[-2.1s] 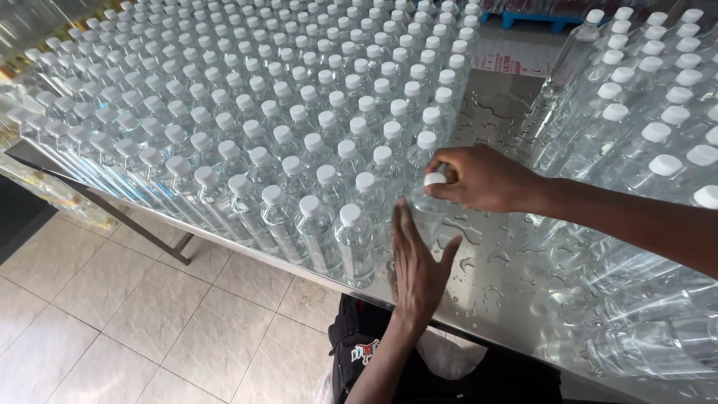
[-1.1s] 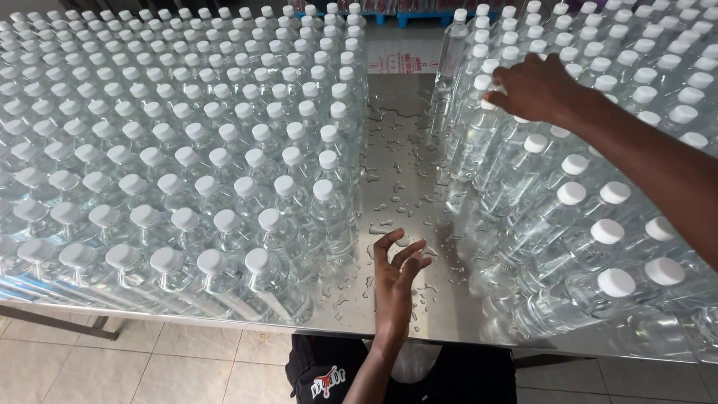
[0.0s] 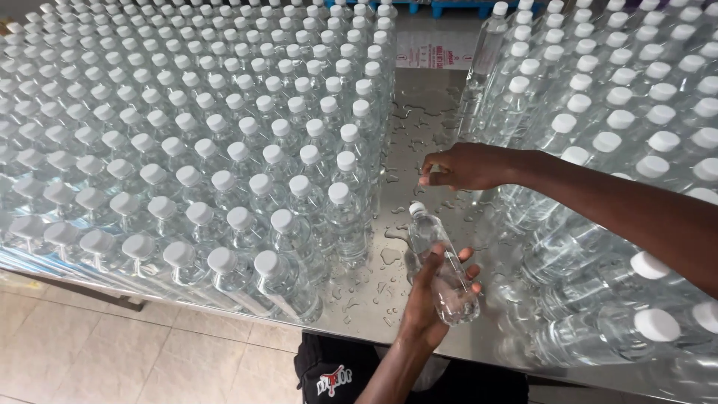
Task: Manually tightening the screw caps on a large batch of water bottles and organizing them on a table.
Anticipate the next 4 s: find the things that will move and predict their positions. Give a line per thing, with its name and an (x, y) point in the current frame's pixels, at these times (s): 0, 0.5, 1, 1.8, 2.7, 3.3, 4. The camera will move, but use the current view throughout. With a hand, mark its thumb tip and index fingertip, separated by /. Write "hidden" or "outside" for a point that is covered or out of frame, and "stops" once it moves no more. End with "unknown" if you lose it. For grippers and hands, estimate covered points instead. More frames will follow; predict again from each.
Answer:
clear water bottle with white cap: (444, 265) (440, 262) (438, 261) (416, 264) (418, 292) (433, 303) (416, 261)
left hand: (441, 249)/(444, 252) (437, 249)/(442, 249) (439, 254)/(445, 242) (436, 290)/(424, 249) (399, 296)/(463, 284) (419, 315)/(468, 301) (433, 279)/(395, 230)
right hand: (422, 182)/(427, 182) (428, 184)/(435, 188) (430, 186)/(432, 190) (425, 202)/(458, 211) (441, 222)/(451, 211) (467, 216)/(503, 233) (428, 201)/(423, 193)

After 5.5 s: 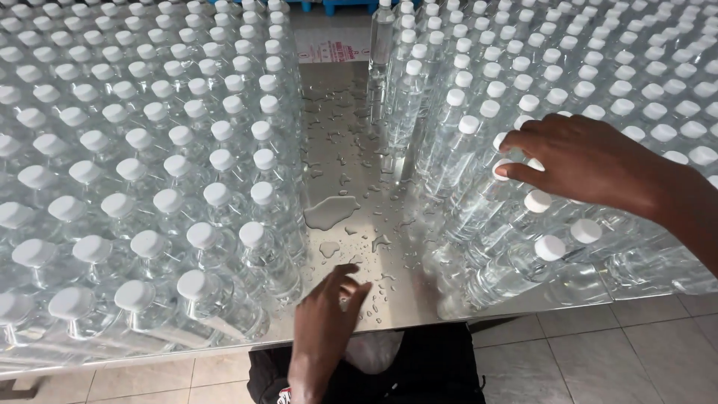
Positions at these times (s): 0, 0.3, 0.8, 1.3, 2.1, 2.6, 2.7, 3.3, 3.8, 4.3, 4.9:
clear water bottle with white cap: (508, 273) (508, 273) (488, 280) (400, 281) (392, 263) (381, 262) (377, 260) (347, 263) (359, 256) (352, 272) (355, 263)
left hand: (369, 287)/(359, 271) (414, 307)/(405, 289) (466, 319)/(449, 251) (394, 265)/(401, 247) (394, 249)/(404, 237) (391, 249)/(393, 234) (388, 253)/(388, 234) (382, 274)/(356, 242) (388, 275)/(351, 234) (384, 277)/(360, 246) (351, 238)/(375, 237)
right hand: (504, 174)/(505, 155) (502, 193)/(503, 179) (500, 287)/(497, 262) (354, 200)/(361, 207) (363, 188)/(371, 188) (360, 188)/(364, 193) (359, 194)/(351, 197) (362, 209)/(366, 209) (355, 198)/(403, 199) (360, 209)/(386, 212) (348, 175)/(381, 189)

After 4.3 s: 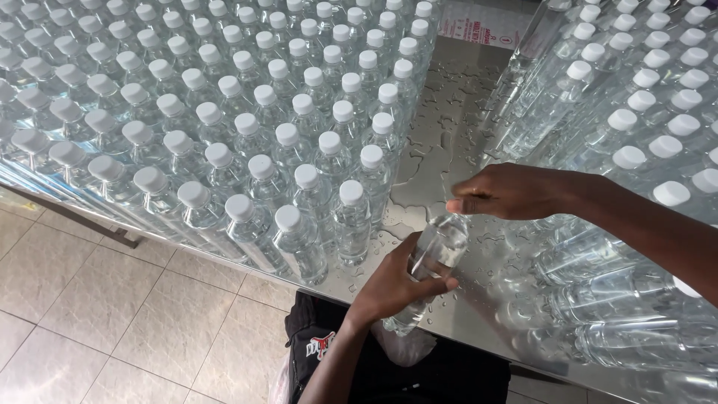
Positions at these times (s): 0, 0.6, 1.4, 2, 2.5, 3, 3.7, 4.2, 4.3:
clear water bottle with white cap: (429, 269) (429, 260) (424, 278) (422, 278) (441, 316) (444, 289) (447, 253) (341, 264) (335, 261)
left hand: (457, 287)/(439, 244) (431, 232)/(454, 239) (433, 274)/(457, 262) (411, 261)/(472, 264) (408, 308)/(505, 331) (450, 300)/(473, 275) (459, 280)/(412, 223) (339, 292)/(207, 266) (354, 283)/(247, 239)
right hand: (453, 207)/(478, 220) (454, 169)/(482, 194) (458, 203)/(472, 218) (457, 208)/(457, 210) (475, 259)/(475, 241) (465, 200)/(503, 208) (433, 225)/(438, 205) (332, 257)/(351, 230) (329, 260)/(345, 221)

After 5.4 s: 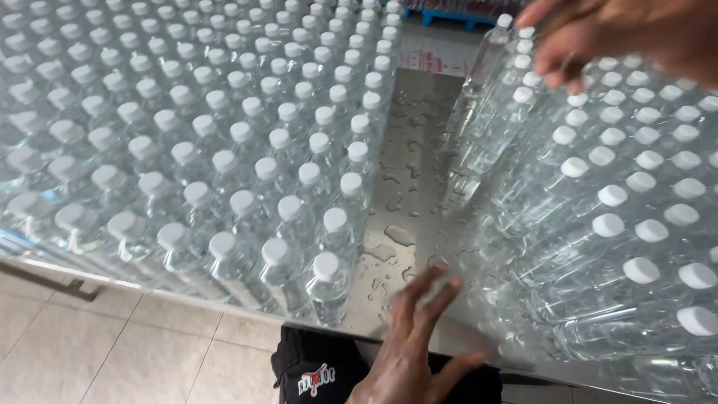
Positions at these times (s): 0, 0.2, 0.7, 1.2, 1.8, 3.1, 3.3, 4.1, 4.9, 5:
clear water bottle with white cap: (489, 56) (489, 56) (487, 48) (479, 52) (444, 211) (419, 286) (414, 294) (433, 288) (411, 299) (413, 304)
left hand: (483, 359)/(458, 282) (486, 329)/(490, 294) (486, 311)/(485, 289) (469, 276)/(472, 269) (459, 270)/(398, 199) (412, 288)/(454, 254) (396, 291)/(461, 272) (469, 303)/(434, 255) (398, 291)/(461, 275) (395, 295)/(463, 284)
right hand: (549, 65)/(530, 41) (516, 84)/(497, 79) (503, 27)/(514, 19) (477, 34)/(490, 15) (450, 171)/(448, 166) (447, 204)/(427, 201) (438, 220)/(448, 220) (435, 216)/(476, 222) (439, 222)/(446, 219) (440, 230)/(456, 224)

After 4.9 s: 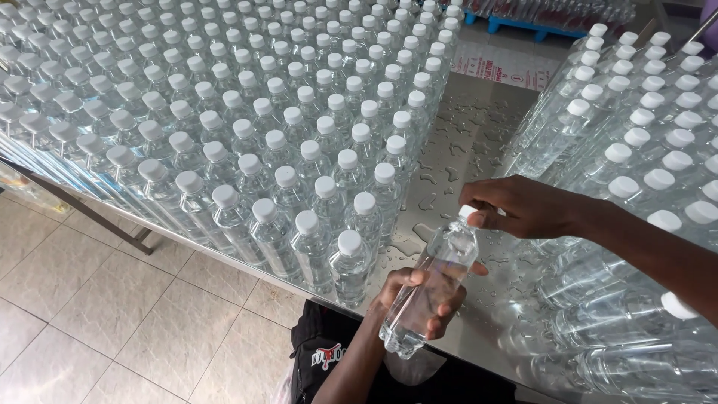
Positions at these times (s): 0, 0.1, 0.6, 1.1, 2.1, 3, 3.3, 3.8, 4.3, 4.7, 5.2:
clear water bottle with white cap: (431, 285) (433, 291) (438, 292) (452, 271) (456, 274) (438, 301) (453, 314) (470, 359) (462, 324) (485, 271) (478, 141)
left hand: (420, 279)/(486, 275) (416, 283)/(487, 284) (433, 287)/(480, 285) (476, 297)/(460, 254) (469, 256)/(485, 258) (505, 292)/(458, 317) (455, 323)/(480, 330) (437, 362)/(546, 388) (469, 343)/(491, 338) (499, 306)/(470, 234) (485, 289)/(426, 216)
right hand: (472, 220)/(479, 220) (471, 228)/(488, 226) (473, 220)/(505, 222) (467, 194)/(513, 234) (472, 178)/(486, 207) (489, 245)/(490, 239) (493, 246)/(534, 255) (534, 344)/(523, 302) (503, 244)/(542, 266) (492, 222)/(491, 219) (481, 107)/(492, 100)

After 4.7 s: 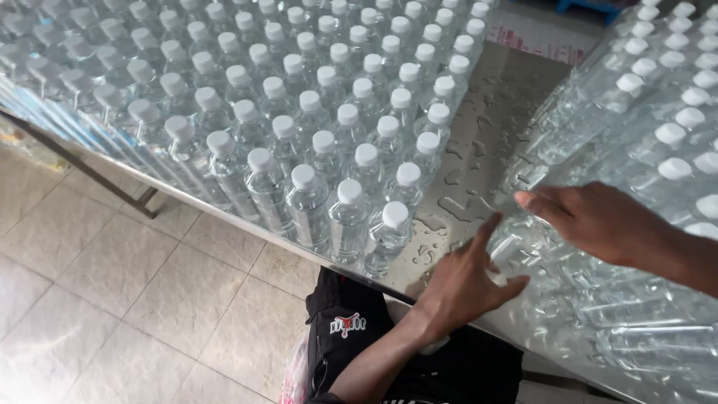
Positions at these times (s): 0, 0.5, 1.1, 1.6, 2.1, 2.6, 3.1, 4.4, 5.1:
clear water bottle with white cap: (518, 249) (521, 112) (510, 11) (508, 5) (514, 4) stops
clear water bottle with white cap: (595, 118) (595, 118) (595, 118) (595, 118) (595, 118) (579, 131) (530, 223) (502, 263) (502, 292)
left hand: (529, 285)/(500, 211) (513, 267)/(458, 191) (465, 256)/(463, 235) (461, 248)/(469, 261) (488, 254)/(489, 231) (538, 297)/(516, 230) (541, 279)/(496, 198) (508, 303)/(520, 263) (457, 306)/(499, 326)
right hand: (524, 200)/(519, 197) (524, 77)/(534, 70) outside outside outside (598, 99)/(608, 94) (560, 189)/(540, 184) (540, 189)/(589, 203) (570, 232)/(603, 247)

